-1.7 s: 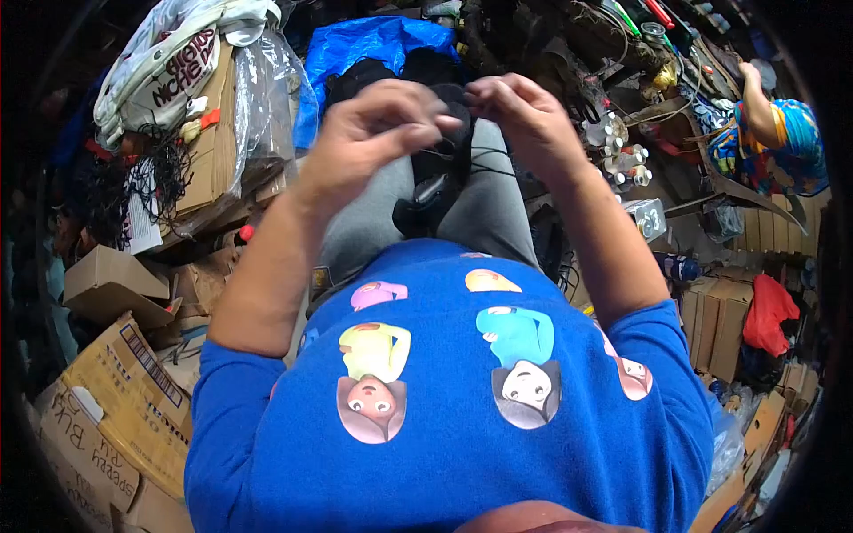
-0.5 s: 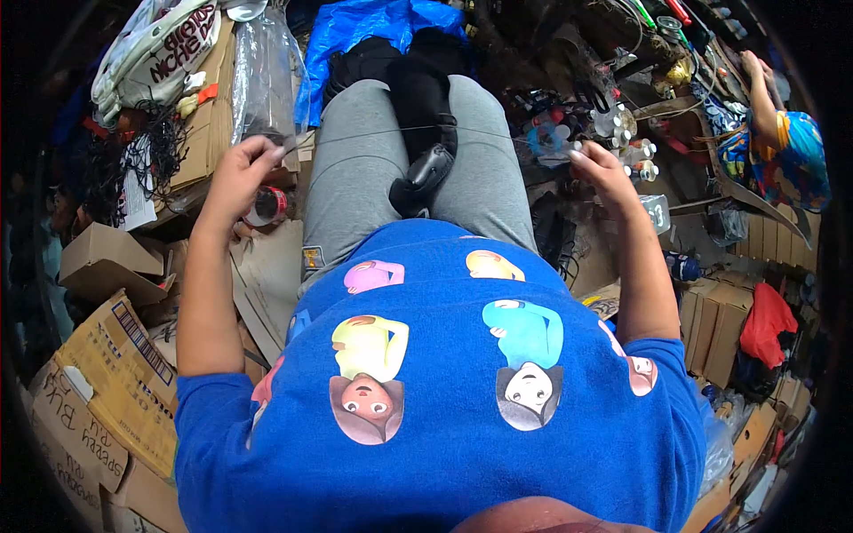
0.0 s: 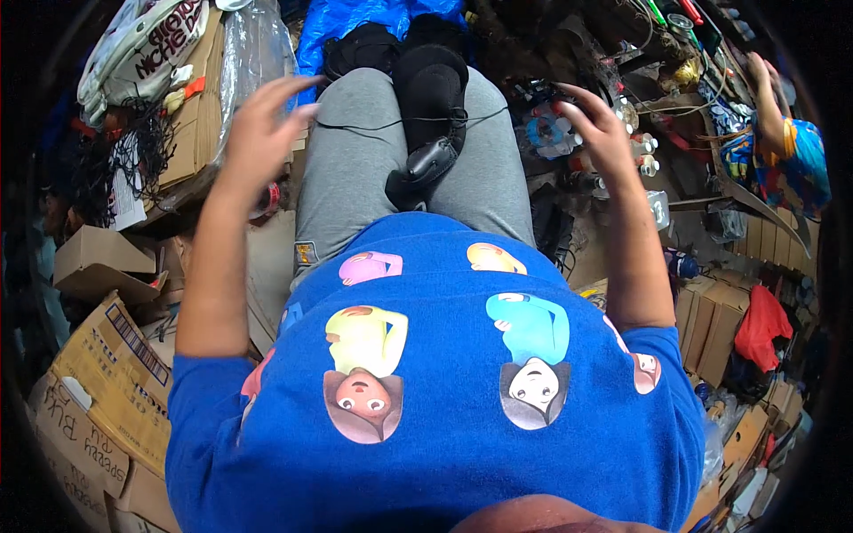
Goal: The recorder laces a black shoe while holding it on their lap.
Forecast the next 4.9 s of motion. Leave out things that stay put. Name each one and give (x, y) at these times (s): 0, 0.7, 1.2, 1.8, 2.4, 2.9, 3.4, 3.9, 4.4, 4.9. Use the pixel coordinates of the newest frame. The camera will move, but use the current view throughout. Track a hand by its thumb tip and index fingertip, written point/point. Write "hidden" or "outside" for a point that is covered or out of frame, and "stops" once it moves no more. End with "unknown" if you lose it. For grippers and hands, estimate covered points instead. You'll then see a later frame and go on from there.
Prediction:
black shoelace: (433, 120) (433, 120) (425, 122) (464, 118) (457, 120) (447, 114) (448, 118) (460, 104) (432, 115) (432, 115)
left hand: (313, 108)/(312, 82) (452, 103)/(444, 70) (308, 148)/(307, 150) (446, 117)/(446, 91) (442, 120)/(456, 110) (432, 125)/(455, 109) (436, 100)/(438, 70) (347, 31)/(348, 75) (326, 82)/(325, 72) (410, 150)/(421, 115)
right hand: (562, 105)/(559, 89) (500, 140)/(496, 108) (498, 123)/(508, 124) (488, 112)/(481, 106) (484, 132)/(474, 122) (475, 124)/(470, 126) (463, 117)/(462, 110) (550, 62)/(534, 79) (564, 144)/(561, 114) (472, 92)/(497, 85)

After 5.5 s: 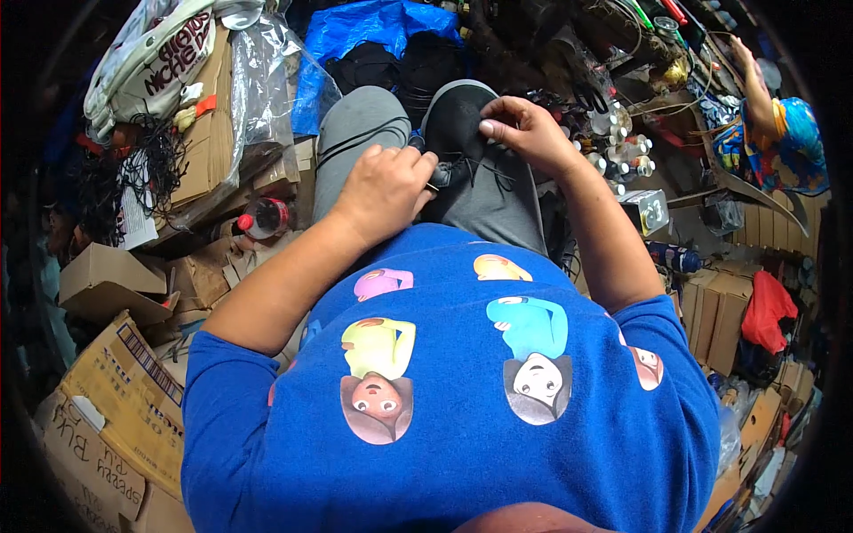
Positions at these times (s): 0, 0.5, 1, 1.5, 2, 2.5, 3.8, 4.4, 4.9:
black shoe: (453, 140) (473, 130) (438, 148) (438, 143) (437, 141) (435, 147) (445, 135) stops
black shoelace: (460, 156) (460, 156) (460, 156) (484, 144) (483, 145) (474, 145) (453, 149) (439, 145) (449, 150)
left hand: (426, 197)/(434, 160) (462, 186)/(454, 171) (456, 110)/(457, 86) (464, 120)/(467, 105) (458, 124)/(476, 118) (451, 139)/(480, 124) (355, 83)/(369, 70) (213, 30)/(213, 29) (404, 158)/(415, 151)
right hand: (479, 129)/(480, 118) (492, 111)/(512, 103) (470, 144)/(491, 149) (517, 149)/(503, 137) (508, 144)/(492, 134) (511, 150)/(486, 139) (498, 167)/(479, 149) stops

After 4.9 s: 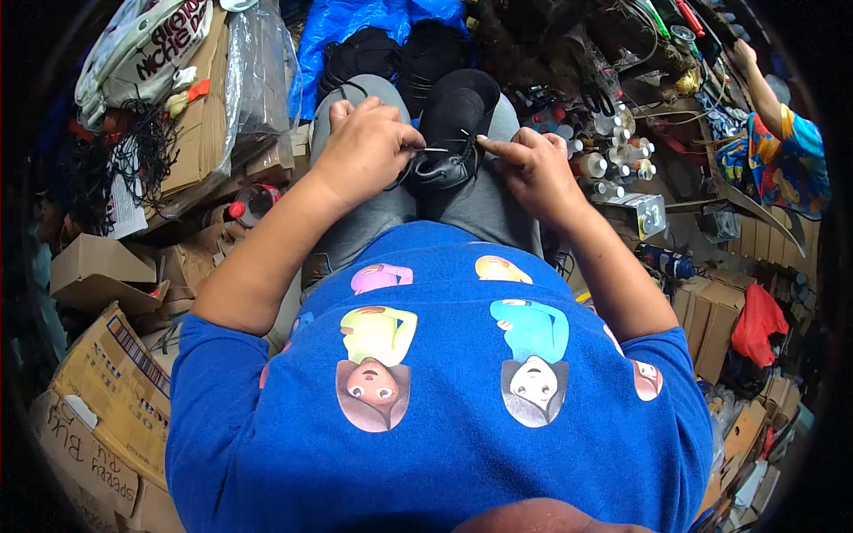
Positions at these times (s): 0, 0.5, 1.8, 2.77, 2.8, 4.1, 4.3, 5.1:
black shoelace: (453, 145) (462, 137) (469, 140) (492, 134) (488, 133) (448, 116) (452, 130) (454, 133)
left hand: (407, 151)/(418, 144) (427, 137)/(443, 130) (452, 143)/(450, 129) (452, 135)/(455, 131) (450, 135)/(454, 130) unknown
right hand: (505, 166)/(484, 146) (528, 150)/(488, 137) (480, 142)/(480, 135) (541, 108)/(546, 103) (544, 107)/(550, 101) (694, 215)/(696, 206) (691, 238)/(697, 223) (590, 150)/(581, 146)

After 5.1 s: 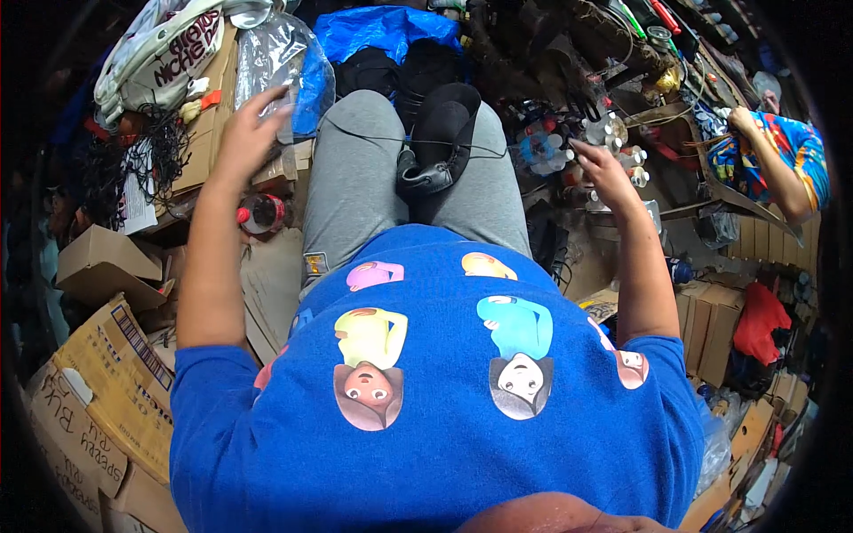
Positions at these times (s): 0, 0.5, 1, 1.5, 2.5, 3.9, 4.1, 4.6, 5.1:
black shoelace: (444, 144) (472, 144) (465, 150) (454, 131) (451, 147) (480, 154) (480, 153) (479, 153) (476, 146)
left hand: (288, 107)/(285, 94) (448, 140)/(454, 117) (449, 146)/(460, 133) (428, 142)/(456, 128) (337, 64)/(324, 97) (462, 123)/(468, 115) (455, 124)/(472, 120) (453, 126)/(476, 120) (454, 133)/(475, 121)
right hand: (574, 152)/(566, 150) (494, 138)/(487, 132) (481, 159)/(476, 150) (475, 149)/(469, 148) (555, 129)/(551, 164) (502, 150)/(484, 138) stops

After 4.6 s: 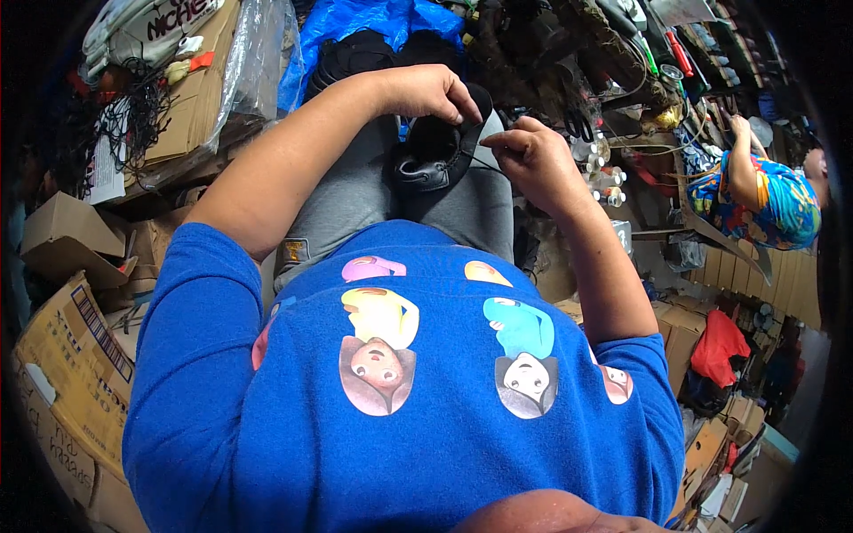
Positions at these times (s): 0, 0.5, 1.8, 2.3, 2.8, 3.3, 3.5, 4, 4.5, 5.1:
black shoelace: (473, 156) (470, 149) (451, 146) stops
left hand: (456, 127)/(479, 124) (456, 134)/(478, 125) (413, 153)/(428, 149) (414, 141)/(430, 137) (416, 144)/(436, 142) (430, 138)/(445, 137) (418, 144)/(440, 130) (425, 135)/(442, 128) (429, 141)/(439, 133) (425, 137)/(427, 127)
right hand: (502, 153)/(489, 142) (501, 154)/(487, 141) (493, 173)/(471, 149) (509, 160)/(472, 143) (495, 160)/(471, 145) (485, 160)/(467, 145) (482, 164)/(474, 144) (478, 156)/(470, 140) (481, 159)/(469, 143) (479, 146)/(485, 146)

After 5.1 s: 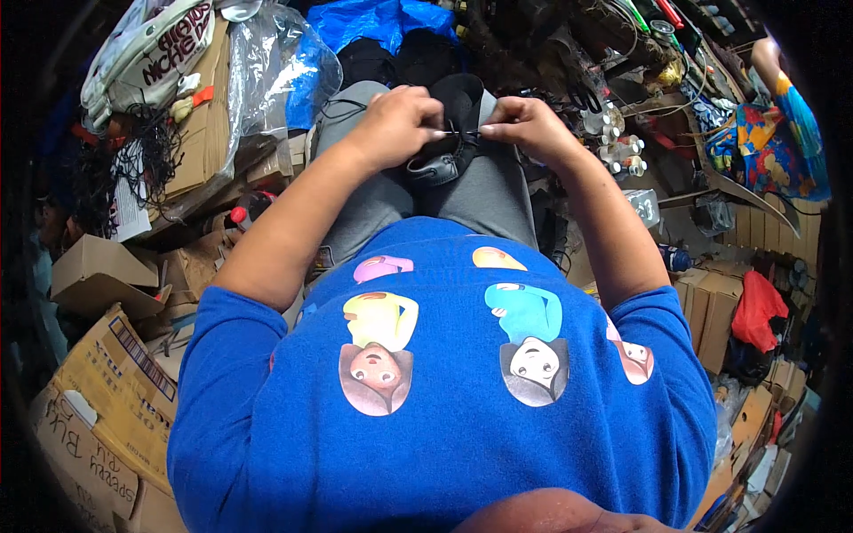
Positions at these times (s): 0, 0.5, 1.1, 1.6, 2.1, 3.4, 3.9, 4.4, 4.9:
black shoelace: (462, 136) (478, 134) (452, 133) (475, 156) (454, 134) (475, 138) (471, 140) (466, 137) (498, 123)
left hand: (431, 131)/(431, 122) (442, 132)/(445, 129) (373, 135)/(387, 131) (452, 175)/(447, 171) (82, 124)/(81, 108) (461, 131)/(465, 110) (453, 140)/(471, 132) (449, 116)/(462, 77) (370, 29)/(381, 65)
right hand: (486, 133)/(492, 131) (527, 115)/(529, 111) (515, 139)/(511, 135) (465, 129)/(461, 126) (654, 217)/(658, 197) (494, 139)/(486, 131) (494, 155)/(483, 148) (475, 135)/(480, 131) (564, 88)/(538, 90)

